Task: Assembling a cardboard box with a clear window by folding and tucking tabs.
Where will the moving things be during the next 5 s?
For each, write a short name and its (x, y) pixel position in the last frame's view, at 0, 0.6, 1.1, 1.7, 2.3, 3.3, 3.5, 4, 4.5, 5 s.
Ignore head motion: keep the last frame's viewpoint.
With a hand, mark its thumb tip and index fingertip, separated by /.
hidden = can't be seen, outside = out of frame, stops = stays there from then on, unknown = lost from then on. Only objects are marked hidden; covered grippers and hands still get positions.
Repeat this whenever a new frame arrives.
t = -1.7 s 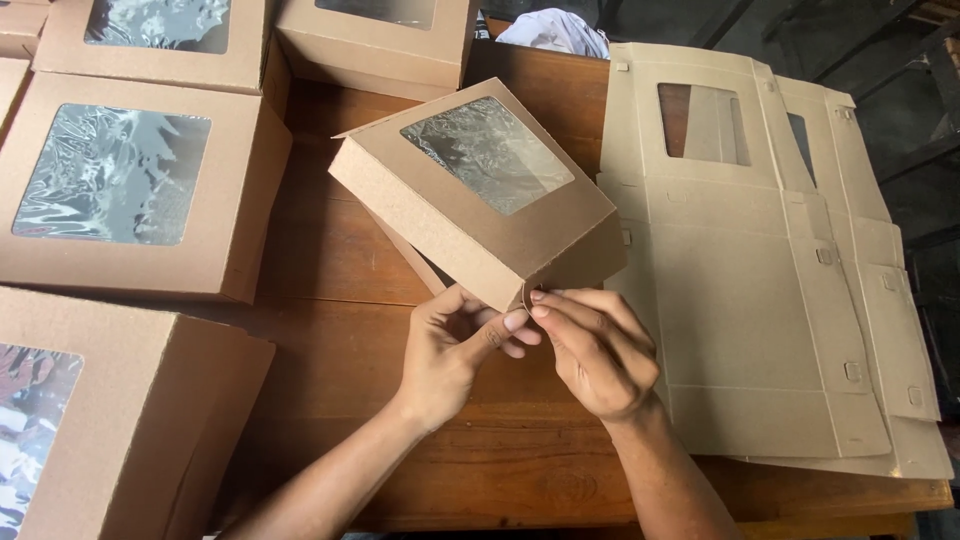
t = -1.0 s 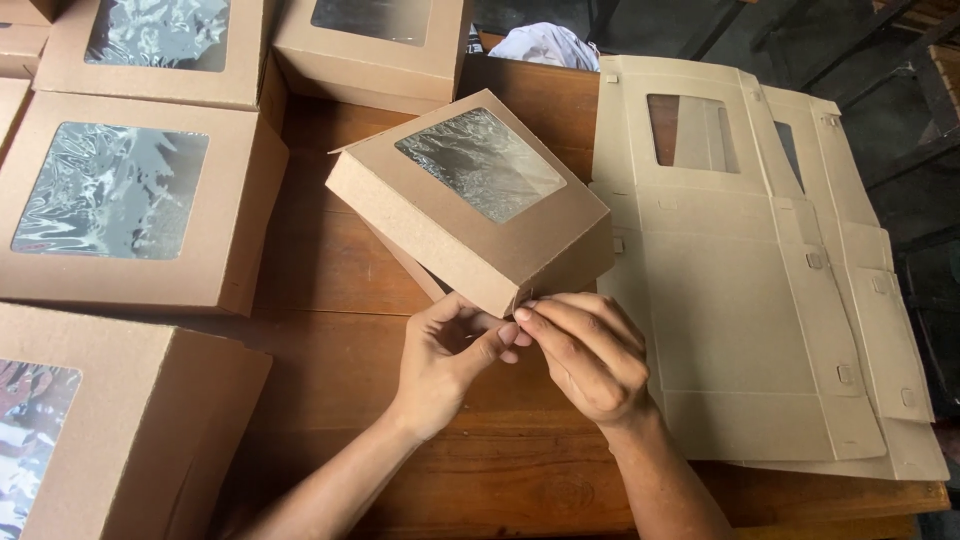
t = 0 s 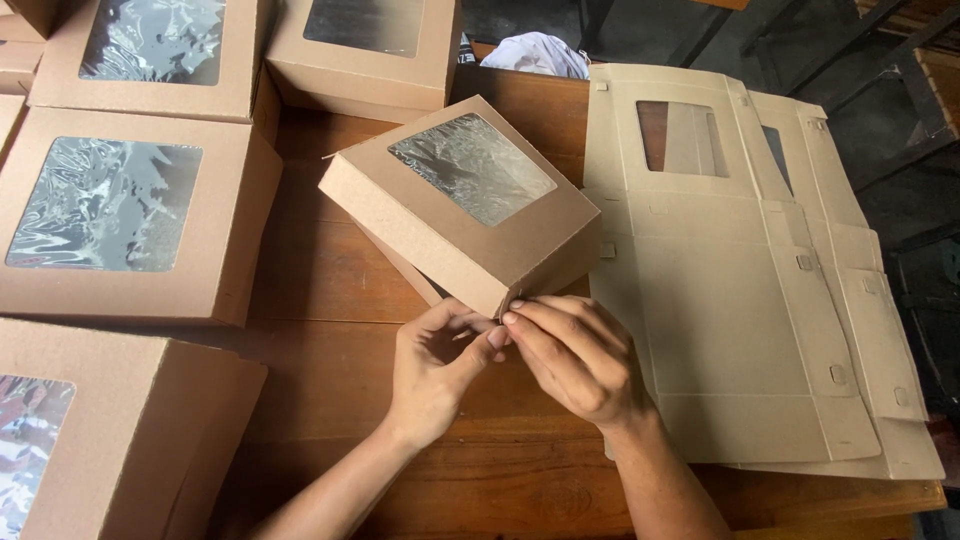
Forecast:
brown cardboard box with clear window: (463, 210) (462, 214) (457, 217) (449, 217) (448, 221) (451, 222) (451, 224) (448, 226) stops
left hand: (507, 332)/(503, 333) (510, 348)/(511, 324) (508, 346)/(507, 330) (483, 324)/(484, 304) (494, 332)/(478, 340) (497, 333)/(502, 330) (491, 333)/(500, 320) (495, 334)/(492, 317) (497, 342)/(484, 347) (499, 340)/(496, 323)
right hand: (515, 318)/(506, 320) (524, 315)/(520, 311) (524, 319)/(518, 320) (499, 327)/(524, 279) (502, 323)/(516, 275) (503, 321)/(520, 278) (501, 324)/(518, 279) (502, 316)/(511, 284) (495, 329)/(515, 286) (495, 334)/(514, 289)

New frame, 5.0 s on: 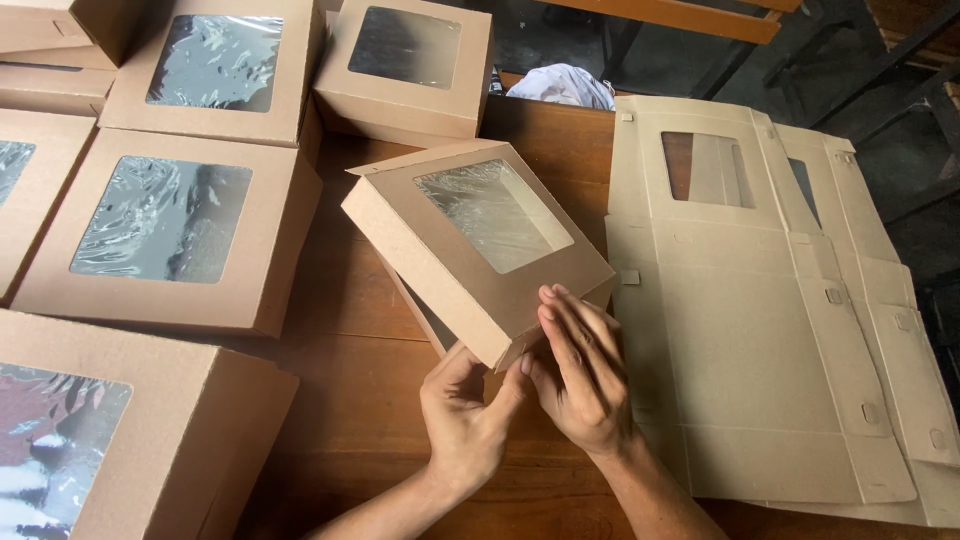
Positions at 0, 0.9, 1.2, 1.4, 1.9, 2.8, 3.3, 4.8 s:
left hand: (528, 360)/(526, 343) (520, 350)/(526, 332) (526, 350)/(525, 321) (524, 348)/(525, 322) (491, 335)/(494, 325) (494, 346)/(495, 343) (481, 342)/(472, 342) (489, 343)/(491, 336)
right hand: (524, 354)/(545, 311) (534, 338)/(546, 307) (521, 349)/(539, 313) (520, 349)/(539, 312) (514, 343)/(561, 286) (513, 348)/(558, 298) (503, 350)/(553, 299) (505, 348)/(548, 304)

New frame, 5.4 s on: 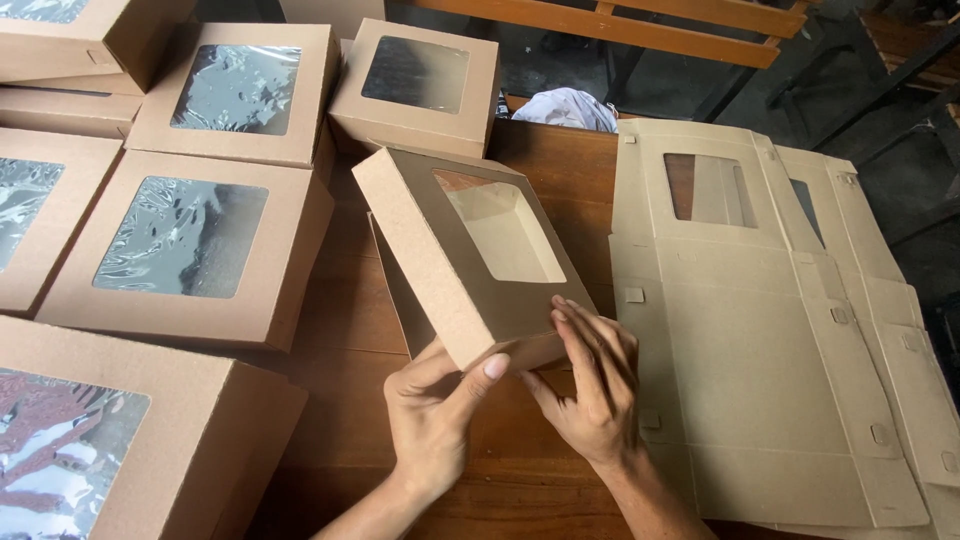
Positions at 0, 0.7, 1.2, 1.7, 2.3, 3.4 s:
left hand: (502, 361)/(504, 340) (504, 368)/(503, 355) (498, 369)/(492, 362) (503, 372)/(489, 369) (503, 373)/(495, 354) (537, 397)/(524, 354)
right hand: (517, 359)/(557, 317) (522, 363)/(567, 315) (519, 366)/(561, 318) (519, 365)/(565, 316) (520, 366)/(565, 317) (535, 355)/(577, 309)

